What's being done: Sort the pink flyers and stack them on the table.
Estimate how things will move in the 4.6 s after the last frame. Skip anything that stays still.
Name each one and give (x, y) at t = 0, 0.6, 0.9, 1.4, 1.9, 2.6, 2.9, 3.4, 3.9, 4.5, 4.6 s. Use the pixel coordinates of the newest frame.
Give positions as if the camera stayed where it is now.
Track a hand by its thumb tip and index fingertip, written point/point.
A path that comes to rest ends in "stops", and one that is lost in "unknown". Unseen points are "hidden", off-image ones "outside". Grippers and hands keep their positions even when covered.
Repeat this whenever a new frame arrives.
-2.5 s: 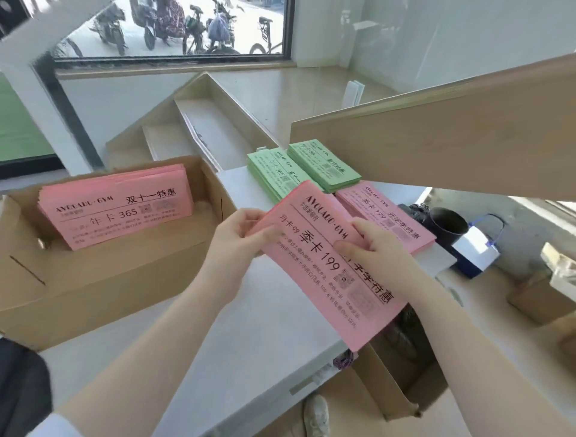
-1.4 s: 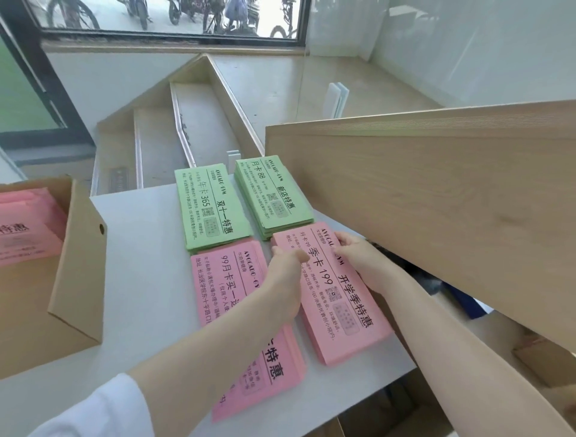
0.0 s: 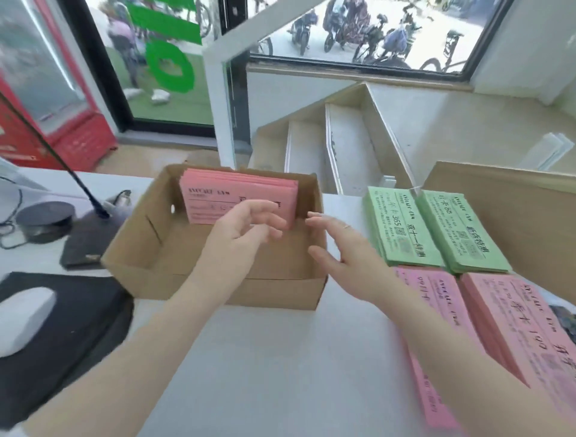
pink flyer bundle (365 offer): (236, 200) (252, 211) (262, 221) (256, 218) (258, 351) (273, 337) (280, 344) (332, 340) (428, 333) (418, 336) (421, 338)
left hand: (265, 230)/(281, 210) (194, 194)/(208, 172) (198, 195)/(209, 169) (193, 207)/(205, 202) (166, 385)/(185, 375) (178, 384)/(182, 368) (191, 360)/(197, 352) (266, 327)/(267, 313) (410, 316)/(417, 285) (416, 298)/(392, 276) (419, 302)/(391, 274)
right hand: (309, 247)/(302, 220) (243, 206)/(229, 177) (249, 210)/(239, 185) (254, 216)/(245, 204) (257, 381)/(256, 369) (317, 398)/(308, 389) (321, 389)/(347, 355) (347, 356)/(341, 360) (470, 317)/(465, 323) (447, 303)/(445, 292) (445, 305)/(441, 293)

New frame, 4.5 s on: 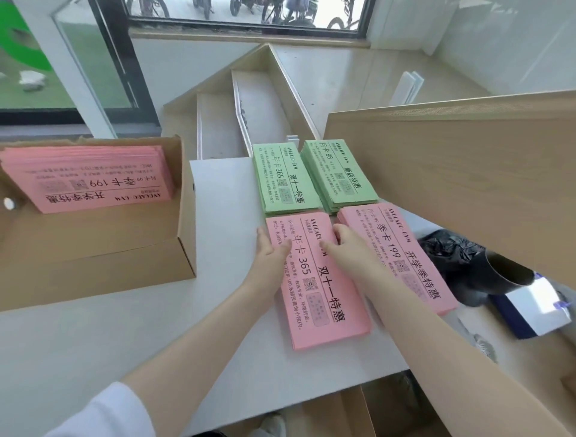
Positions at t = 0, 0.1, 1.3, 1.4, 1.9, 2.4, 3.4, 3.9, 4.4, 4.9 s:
pink flyer bundle (365 offer): (315, 278) (318, 278) (320, 248) (320, 248) (320, 248) (320, 248) (320, 248) (320, 248) (320, 248) hidden
pink flyer bundle (199 offer): (92, 180) (92, 180) (88, 180) (91, 182) (113, 194) (81, 211) (164, 327) (175, 330) (248, 309) (327, 271)
left hand: (291, 241)/(275, 226) (294, 244)/(274, 225) (26, 168)/(45, 135) (31, 171)/(47, 137) (45, 189)/(42, 132) outside (58, 364)/(60, 349) (30, 350)/(33, 343) (150, 286)/(162, 288) (289, 244)/(292, 241)
right hand: (320, 239)/(320, 230) (320, 242)/(318, 232) (81, 181)/(61, 146) (93, 187)/(67, 153) (113, 188)/(111, 185) (85, 202)/(79, 195) (193, 345)/(186, 336) (204, 348)/(210, 340) (227, 318)/(238, 283) (330, 246)/(331, 254)

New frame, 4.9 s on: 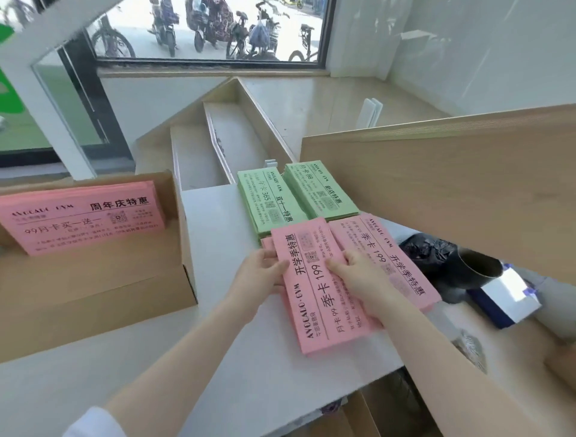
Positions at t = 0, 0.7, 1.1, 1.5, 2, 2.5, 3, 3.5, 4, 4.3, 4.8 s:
pink flyer bundle (199 offer): (321, 283) (318, 290) (320, 286) (309, 280) stops
pink flyer bundle (anniversary offer): (81, 217) (81, 217) (81, 217) (81, 217) (60, 216) (55, 226) (42, 233) (89, 425) (110, 427) (143, 405) (175, 392)
left hand: (286, 260)/(288, 257) (294, 253)/(272, 240) (287, 252)/(273, 227) (135, 222)/(151, 210) (2, 209)/(25, 183) (6, 219)/(23, 183) outside/(19, 209) (33, 423)/(71, 390) outside/(52, 401) (77, 412)/(90, 372) (127, 353)/(154, 346)
right hand: (323, 258)/(325, 265) (311, 249)/(310, 247) (308, 250)/(321, 225) (179, 223)/(171, 213) (67, 225)/(49, 194) (87, 217)/(76, 207) (62, 212)/(66, 205) (128, 391)/(136, 373) (185, 400)/(176, 374) (202, 401)/(194, 371) (244, 345)/(244, 318)

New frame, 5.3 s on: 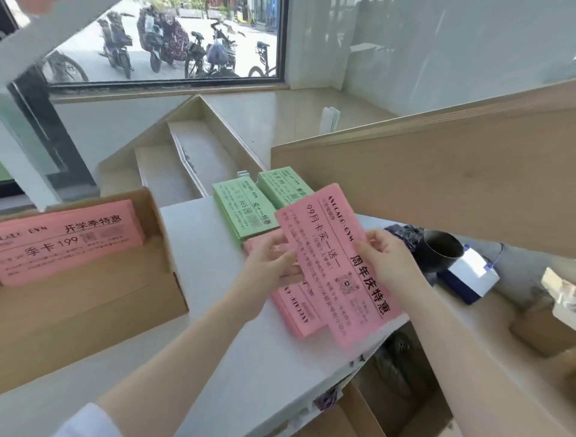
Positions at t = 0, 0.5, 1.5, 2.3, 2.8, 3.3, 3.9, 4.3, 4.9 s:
pink flyer bundle (199 offer): (292, 293) (292, 293) (296, 271) (295, 276) (303, 263) (307, 266) (307, 276) (300, 280) (294, 276)
pink flyer bundle (anniversary offer): (340, 264) (354, 252) (356, 241) stops
left hand: (299, 251)/(302, 239) (340, 241)/(338, 234) (278, 282)/(287, 279) (309, 335)/(299, 277) (292, 270)/(288, 271) (303, 259)/(301, 233) (275, 257)/(270, 248) (281, 262)/(248, 256) (293, 278)/(261, 265)
right hand: (353, 239)/(352, 244) (364, 227)/(369, 234) (322, 272)/(321, 281) (329, 301)/(323, 298) (337, 255)/(350, 252) (327, 244)/(319, 230) (300, 237)/(294, 225) (304, 257)/(296, 254) (305, 280)/(307, 256)

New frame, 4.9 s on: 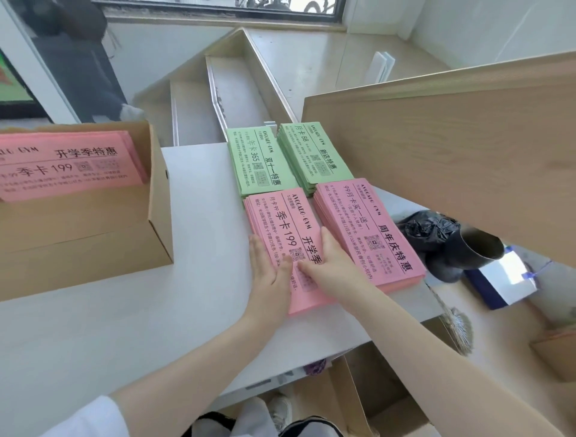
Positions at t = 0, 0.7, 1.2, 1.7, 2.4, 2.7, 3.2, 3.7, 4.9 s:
pink flyer bundle (199 offer): (61, 166) (61, 166) (47, 165) (74, 184) (74, 176) (45, 188) (112, 339) (135, 332) (246, 291)
left hand: (287, 252)/(255, 229) (38, 188)/(69, 175) outside outside outside outside outside outside (117, 294)/(128, 274)
right hand: (300, 257)/(310, 230) (133, 177)/(120, 167) (56, 158)/(19, 126) (71, 180)/(70, 167) (65, 159)/(52, 154) outside (69, 364)/(82, 345) (112, 380)/(122, 349) (208, 304)/(192, 305)

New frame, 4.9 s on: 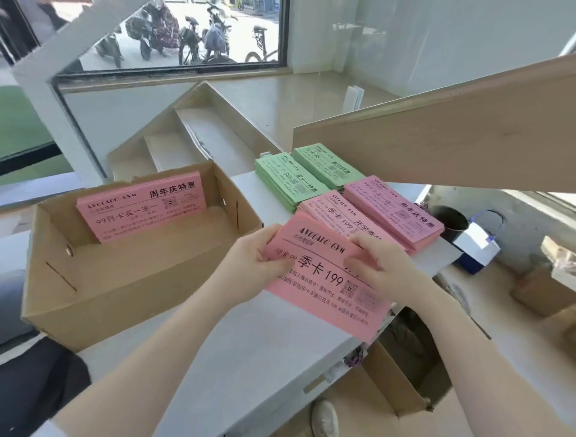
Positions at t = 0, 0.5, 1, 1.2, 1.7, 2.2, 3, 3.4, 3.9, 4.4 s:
pink flyer bundle (199 offer): (322, 273) (376, 227) (373, 234) (372, 236) (380, 231) (394, 204) stops
pink flyer bundle (anniversary offer): (144, 207) (144, 207) (144, 207) (144, 207) (144, 207) (144, 207) (148, 208) (159, 224) (166, 211) (238, 349)
left hand: (289, 262)/(302, 242) (365, 197)/(365, 187) (376, 196)/(371, 192) (378, 191)/(370, 193) (390, 185)/(371, 168) (198, 185)/(212, 172) (97, 207)/(97, 173) (120, 219)/(105, 179) (118, 216)/(128, 196) (197, 388)/(211, 375)
right hand: (342, 259)/(338, 258) (399, 196)/(394, 195) (397, 194)/(399, 188) (392, 187)/(386, 192) (391, 178)/(385, 169) (241, 194)/(230, 190) (165, 201)/(147, 188) (173, 213)/(168, 212) (178, 194)/(177, 191) (270, 331)/(273, 319)

